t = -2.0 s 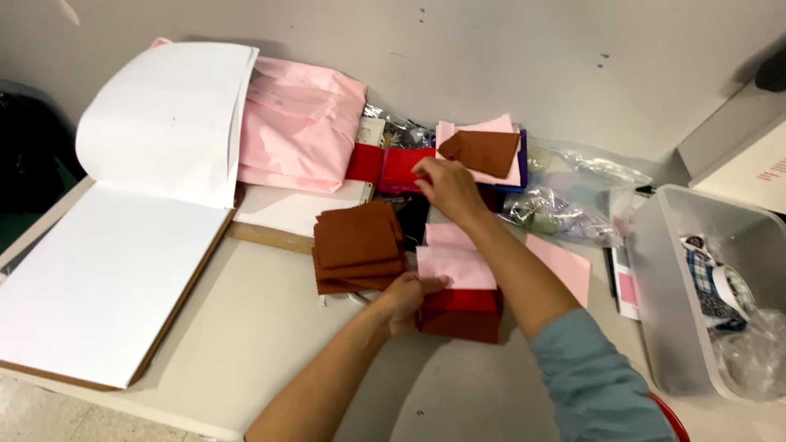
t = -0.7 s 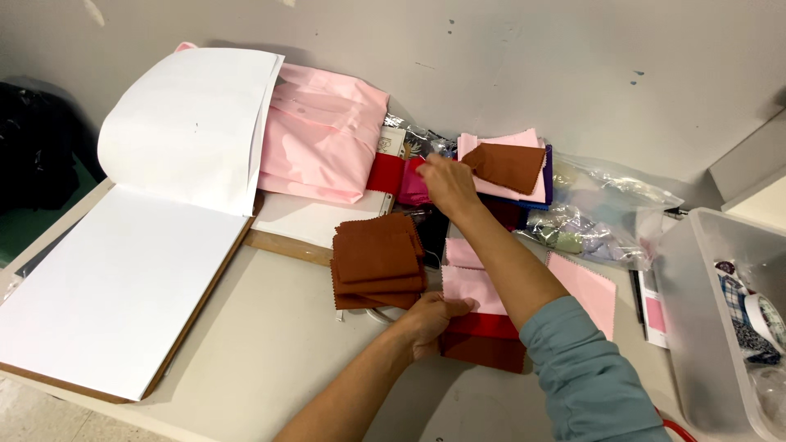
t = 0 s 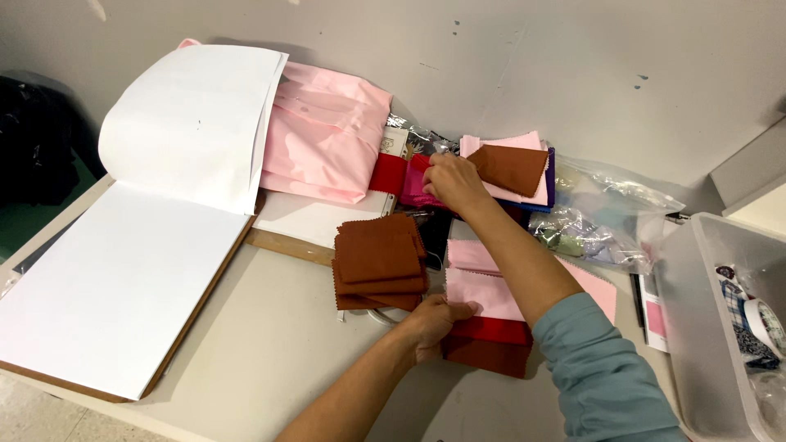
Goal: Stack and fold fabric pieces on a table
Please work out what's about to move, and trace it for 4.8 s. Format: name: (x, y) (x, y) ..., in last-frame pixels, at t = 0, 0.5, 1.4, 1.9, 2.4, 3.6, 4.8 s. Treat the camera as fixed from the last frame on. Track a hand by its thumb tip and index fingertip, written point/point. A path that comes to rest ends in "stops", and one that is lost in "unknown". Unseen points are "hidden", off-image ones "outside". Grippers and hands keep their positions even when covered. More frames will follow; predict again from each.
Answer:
magenta fabric swatch: (415, 183) (413, 182) (448, 150) (459, 148) (459, 149) (468, 126) (492, 205)
bright red fabric swatch: (420, 163) (421, 166) (468, 156) (475, 162) (476, 160) (491, 109) (443, 174)
right hand: (426, 189)/(428, 186) (422, 195)/(429, 188) (462, 149)/(460, 148) (470, 147)/(469, 149) (470, 147)/(470, 150) (476, 121)/(476, 121) (509, 190)/(511, 191)

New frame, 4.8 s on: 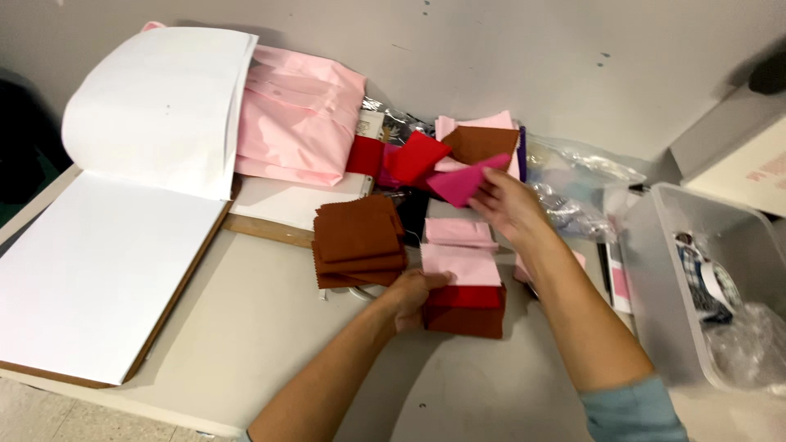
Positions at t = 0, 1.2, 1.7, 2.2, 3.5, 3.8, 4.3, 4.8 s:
magenta fabric swatch: (464, 182) (510, 356) (516, 364) (513, 362) (523, 367) (517, 363) (534, 334) (500, 296)
folded light pink swatch: (459, 265) (443, 259) stops
folded brown swatch: (464, 322) (488, 319) stops
left hand: (456, 275)/(457, 278) (490, 422)/(499, 363) (488, 371)/(495, 352) (479, 362)/(485, 335) (496, 362)/(510, 362) (496, 377)/(502, 372) (513, 345)/(504, 336) (506, 310)/(498, 311)
right hand: (481, 168)/(485, 169) (509, 385)/(509, 371) (535, 385)/(542, 356) (537, 376)/(553, 347) (541, 380)/(536, 376) (543, 396)/(532, 387) (565, 336)/(588, 302) (514, 334)/(528, 297)

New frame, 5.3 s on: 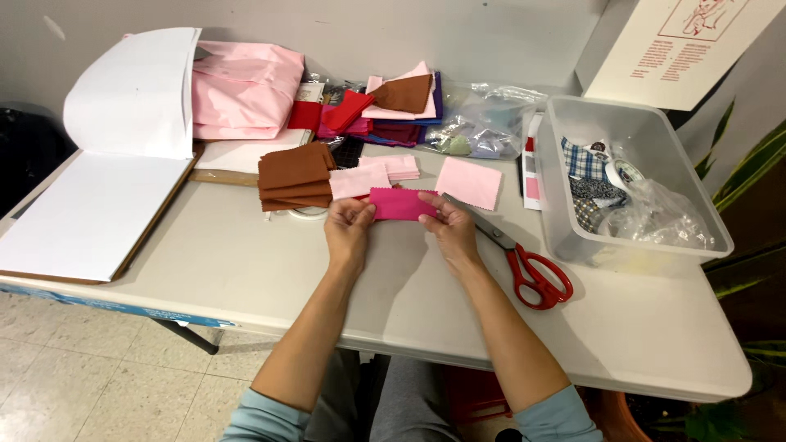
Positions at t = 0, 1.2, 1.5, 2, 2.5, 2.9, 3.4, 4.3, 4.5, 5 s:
magenta fabric swatch: (402, 204) (404, 210) (401, 224) (408, 230) (407, 232) (405, 236) (383, 219) stops
folded red swatch: (361, 200) (361, 200) (361, 200) (361, 200) (375, 190) (381, 194) (386, 189) (379, 194) (373, 193) (368, 198)
folded brown swatch: (372, 203) (372, 203) (372, 203) (372, 203) (372, 203) (385, 193) (386, 190) (381, 206) stops
left hand: (373, 204)/(363, 201) (373, 220)/(374, 199) (373, 232)/(380, 213) (373, 241)/(378, 225) (373, 225)/(376, 195) (360, 213)/(370, 191) (359, 199)/(375, 184) (348, 202)/(367, 190) (346, 191)/(364, 180) (323, 182)/(342, 179)
right hand: (418, 218)/(420, 193) (417, 223)/(425, 193) (420, 222)/(419, 205) (425, 230)/(420, 210) (421, 231)/(421, 212) (421, 234)/(420, 216) (388, 217)/(397, 195) (404, 209)/(422, 179) (426, 197)/(427, 181) (415, 202)/(408, 193)

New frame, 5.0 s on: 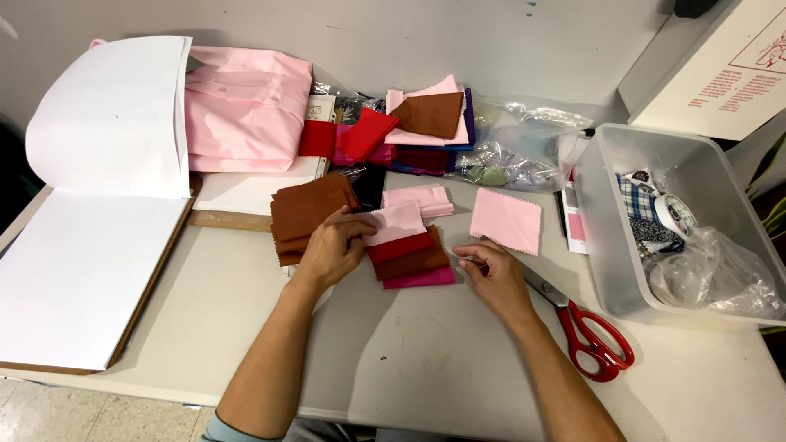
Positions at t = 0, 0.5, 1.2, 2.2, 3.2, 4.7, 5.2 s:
bright red fabric swatch: (367, 133) (367, 133) (367, 133) (349, 105) (361, 113) (360, 136) (360, 136)
red fabric swatch: (318, 139) (318, 139) (318, 139) (318, 139) (320, 113) (318, 131) (318, 131)
pile of magenta fabric: (364, 153) (364, 153) (364, 153) (364, 153) (373, 130) (374, 155) (374, 155)
left hand: (356, 240)/(377, 234) (361, 239)/(379, 234) (338, 220)/(348, 207) (342, 224)/(349, 214) (340, 223)/(346, 214) (341, 220)/(347, 208) (379, 243)/(381, 238)
right hand: (463, 262)/(454, 250) (463, 261)/(454, 252) (456, 258)/(451, 250) (362, 114)/(367, 108) (371, 116)/(369, 107) (449, 235)/(441, 223) (458, 255)/(443, 253)

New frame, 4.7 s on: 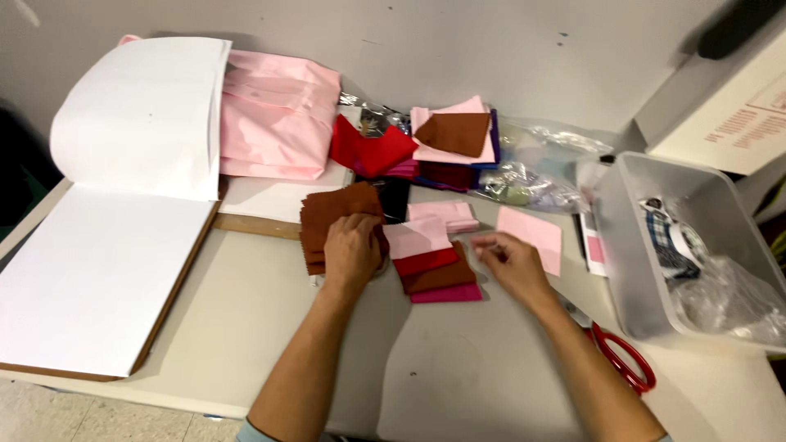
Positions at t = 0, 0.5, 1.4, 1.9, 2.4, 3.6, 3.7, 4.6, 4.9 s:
magenta fabric swatch: (446, 295) (446, 295) (446, 295) (435, 294) (441, 297) (470, 304) stops
folded red swatch: (425, 260) (425, 260) (433, 261) (445, 258) (445, 258) (445, 258) (445, 258) (426, 262) (422, 266)
left hand: (370, 233)/(377, 222) (407, 258)/(408, 253) (414, 267)/(413, 252) (411, 286)/(419, 274) (409, 280)/(416, 274) (415, 283)/(422, 273) (415, 284)/(421, 272) (324, 228)/(320, 215) (360, 252)/(355, 223)
right hand: (479, 254)/(472, 242) (487, 274)/(473, 272) (474, 279)/(471, 278) (454, 298)/(449, 290) (453, 303)/(453, 305) (487, 286)/(472, 284) (485, 287)/(470, 286) (454, 257)/(444, 245) (433, 271)/(427, 255)

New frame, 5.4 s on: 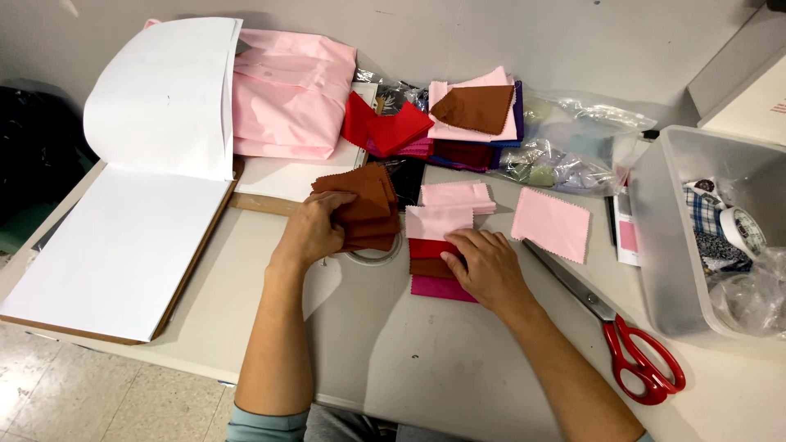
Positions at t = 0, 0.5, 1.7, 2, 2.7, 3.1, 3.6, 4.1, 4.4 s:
stack of brown fabric swatches: (357, 207) (360, 204) (351, 200) (353, 205) (341, 210) stops
folded red swatch: (429, 249) (430, 254) (430, 254) (430, 254) (431, 263) (443, 261) stops
folded brown swatch: (429, 268) (433, 274) (433, 274) (433, 274) (434, 282) (446, 282) stops
left hand: (335, 226)/(355, 199) (365, 253)/(362, 201) (343, 220)/(347, 210) (364, 213)/(365, 201) (414, 250)/(419, 247) (415, 249)/(417, 245) (412, 249)/(414, 247) stops
right hand: (446, 253)/(446, 238) (447, 251)/(446, 240) (448, 256)/(444, 246) (447, 257)/(445, 248) (451, 260)/(446, 252) (437, 188)/(440, 179) (397, 154)/(390, 138) (406, 130)/(398, 140) (398, 156)/(394, 138)

